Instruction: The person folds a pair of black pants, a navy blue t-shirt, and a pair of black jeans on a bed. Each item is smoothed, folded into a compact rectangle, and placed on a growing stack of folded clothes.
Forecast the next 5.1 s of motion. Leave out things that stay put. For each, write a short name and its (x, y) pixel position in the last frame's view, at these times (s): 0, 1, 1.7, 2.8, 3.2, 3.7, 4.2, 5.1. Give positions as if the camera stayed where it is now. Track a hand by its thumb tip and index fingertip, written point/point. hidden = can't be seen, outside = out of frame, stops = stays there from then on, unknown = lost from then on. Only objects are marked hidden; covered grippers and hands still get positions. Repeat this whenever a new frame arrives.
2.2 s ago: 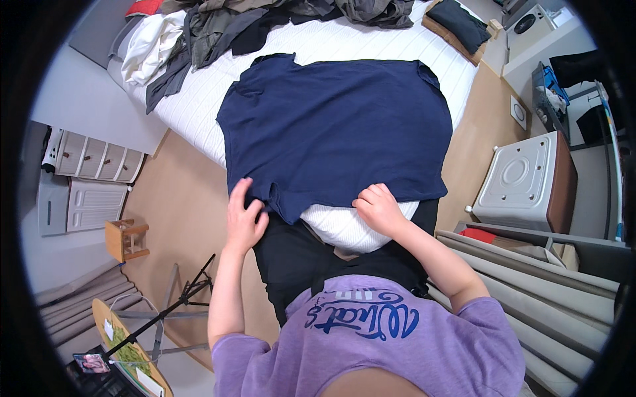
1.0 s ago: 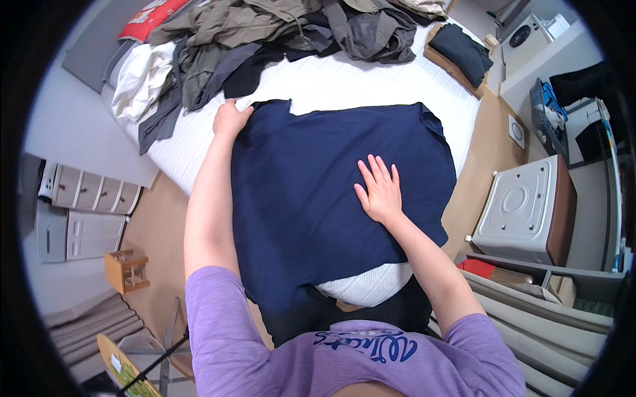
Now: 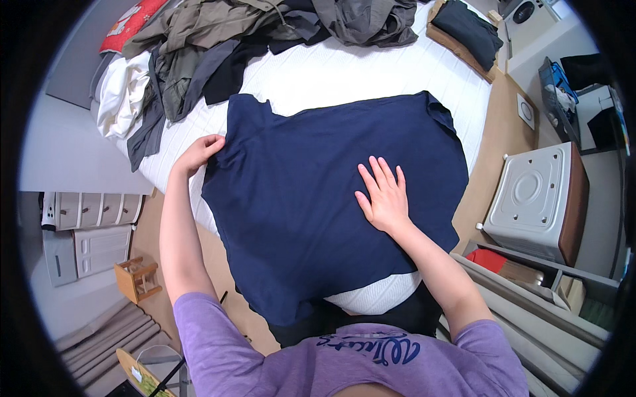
navy blue t-shirt: (333, 197) (351, 191) (350, 198) (338, 202) (345, 204) (339, 188) (341, 172) (331, 200)
left hand: (225, 143)/(225, 144) (284, 176)/(275, 151) (271, 202)/(262, 181) (253, 293)/(253, 295) (247, 290)/(238, 272) (204, 242)/(205, 227) (234, 233)/(219, 228) (236, 261)/(223, 249)

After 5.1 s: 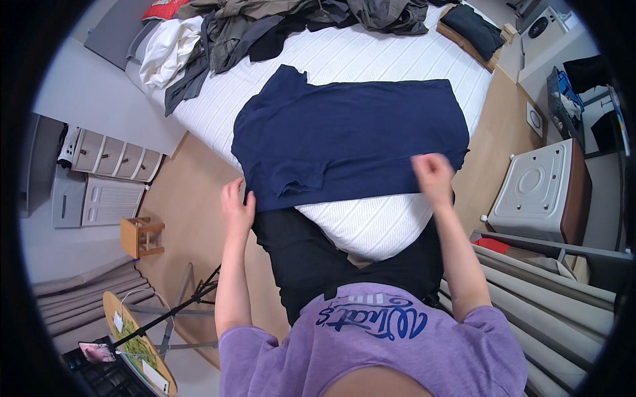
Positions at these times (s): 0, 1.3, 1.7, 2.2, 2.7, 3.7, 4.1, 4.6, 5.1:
navy blue t-shirt: (348, 141) (348, 139) (356, 147) (352, 161) (349, 162) (366, 148) (362, 148) (339, 143) (337, 140)
left hand: (251, 194)/(242, 179) (315, 162)/(314, 147) (271, 92)/(257, 92) (252, 163)/(252, 158) (235, 146)/(227, 150) (336, 146)/(330, 122) (416, 147)/(413, 125) (414, 196)/(415, 186) (383, 187)/(378, 158)
right hand: (415, 164)/(422, 168) (406, 99)/(406, 93) (443, 99)/(433, 86) (468, 138)/(464, 132) (468, 136)/(468, 139) (480, 151)/(476, 149) (484, 151)/(479, 147) (376, 120)/(377, 116) (381, 130)/(380, 110)

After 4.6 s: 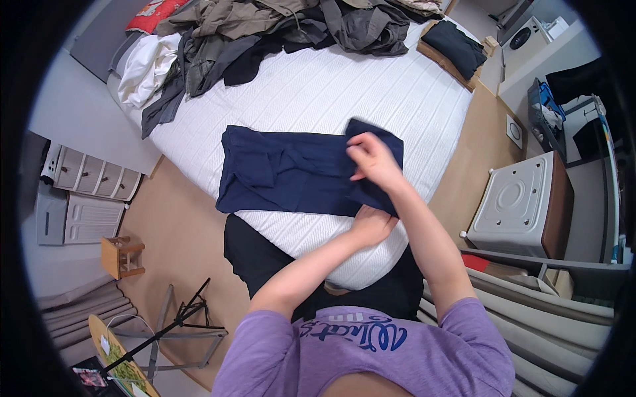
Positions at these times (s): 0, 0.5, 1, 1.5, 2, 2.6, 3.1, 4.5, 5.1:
navy blue t-shirt: (313, 173) (311, 170) (306, 174) (322, 192) (326, 180) (329, 193) (353, 197) (355, 198) (354, 215)
left hand: (390, 224)/(391, 214) (357, 218)/(352, 188) (350, 178)/(349, 156) (369, 224)/(364, 206) (282, 217)/(282, 218) (294, 203)/(253, 181) (305, 178)/(294, 161) (321, 217)/(324, 211) (313, 238)/(310, 242)
right hand: (350, 152)/(352, 146) (356, 158)/(356, 138) (394, 168)/(389, 171) (305, 173)/(318, 188) (277, 180)/(286, 180) (360, 168)/(351, 161) (386, 160)/(396, 149) (394, 203)/(395, 207) (392, 229)/(399, 232)

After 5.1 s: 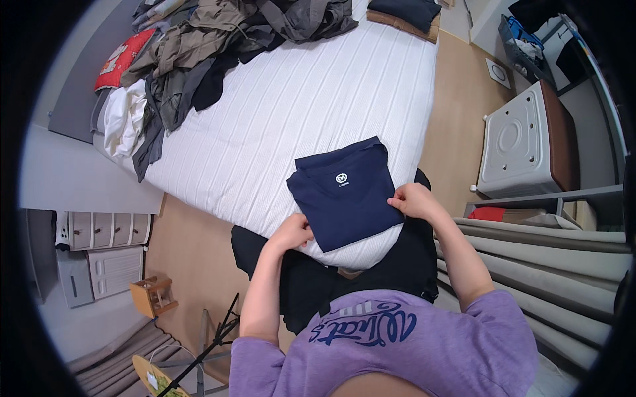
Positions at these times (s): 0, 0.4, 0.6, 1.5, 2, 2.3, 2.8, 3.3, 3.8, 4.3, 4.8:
navy blue t-shirt: (345, 196) (349, 200) (349, 200) (348, 186) (347, 189) (348, 187) (355, 192) (421, 65) outside outside outside
left hand: (314, 228)/(312, 232) (303, 172)/(295, 155) (329, 183)/(315, 160) (297, 160)/(282, 146) (347, 197)/(337, 170) (329, 205)/(302, 185) (346, 210)/(347, 195) (257, 157)/(238, 151) (257, 164)/(241, 157) (253, 157)/(242, 153) (211, 92)/(202, 102)
right hand: (389, 200)/(398, 200) (340, 167)/(336, 142) (349, 169)/(350, 143) (380, 130)/(383, 123) (352, 166)/(348, 143) (379, 187)/(390, 178) (386, 200)/(367, 202) (434, 54)/(421, 50) (415, 6)/(412, 12) (336, 128)/(334, 118) (339, 128)/(336, 118)

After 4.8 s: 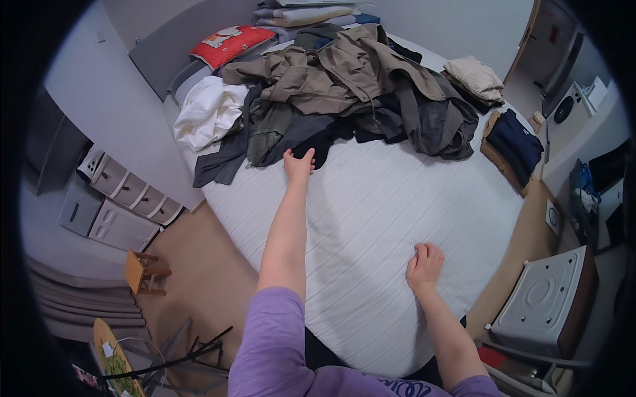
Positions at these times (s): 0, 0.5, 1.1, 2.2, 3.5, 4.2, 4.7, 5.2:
black jeans: (316, 147) (373, 193) (387, 299) (396, 217) (357, 343) (356, 214) (345, 226) (400, 318)
olive and gray pants: (272, 134) (272, 134) (272, 134) (357, 61) (375, 234) (322, 104) (279, 199) (279, 199)
left hand: (310, 148)/(295, 150) (388, 250)/(381, 262) outside (293, 44)/(272, 30) (339, 323)/(342, 303) (316, 301)/(334, 313) (295, 280)/(335, 283) (315, 308)/(320, 289)
right hand: (416, 257)/(419, 247) (414, 256)/(416, 245) (374, 247)/(371, 243) (411, 292)/(414, 276) (438, 291)/(420, 288) (350, 105)/(378, 102) (392, 266)/(393, 267) (488, 366)/(479, 360)

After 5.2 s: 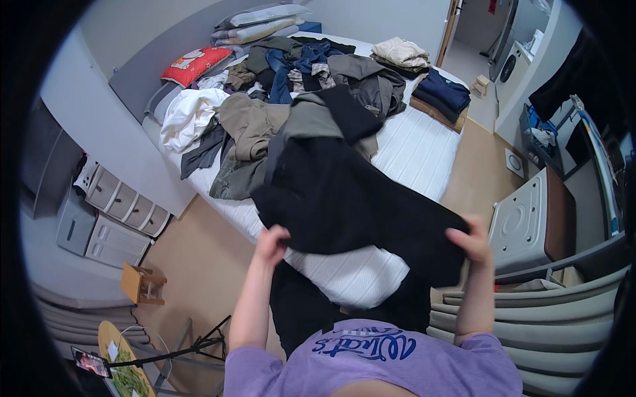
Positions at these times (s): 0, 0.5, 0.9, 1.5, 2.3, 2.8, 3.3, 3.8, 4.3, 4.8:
black jeans: (348, 203) (346, 275) (353, 259) (352, 219) (338, 225) (314, 191) (321, 230) (321, 253) (315, 255) (314, 260)
olive and gray pants: (298, 129) (298, 129) (360, 179) (268, 106) (264, 133) stops
left hand: (289, 234)/(290, 218) (316, 221)/(314, 202) (321, 159)/(322, 158) (211, 89)/(198, 89) (283, 240)/(284, 232) (238, 181)/(218, 165) (258, 273)/(259, 281) (269, 288)/(260, 277) (266, 288)/(263, 283) (268, 289)/(261, 282)
right hand: (445, 232)/(437, 235) (371, 264)/(385, 235) (369, 278)/(368, 252) (384, 265)/(390, 240) (396, 177)/(390, 172) (379, 151)/(382, 152) (397, 232)/(404, 242) (310, 291)/(305, 277) (286, 278)/(287, 275) (281, 294)/(275, 291)

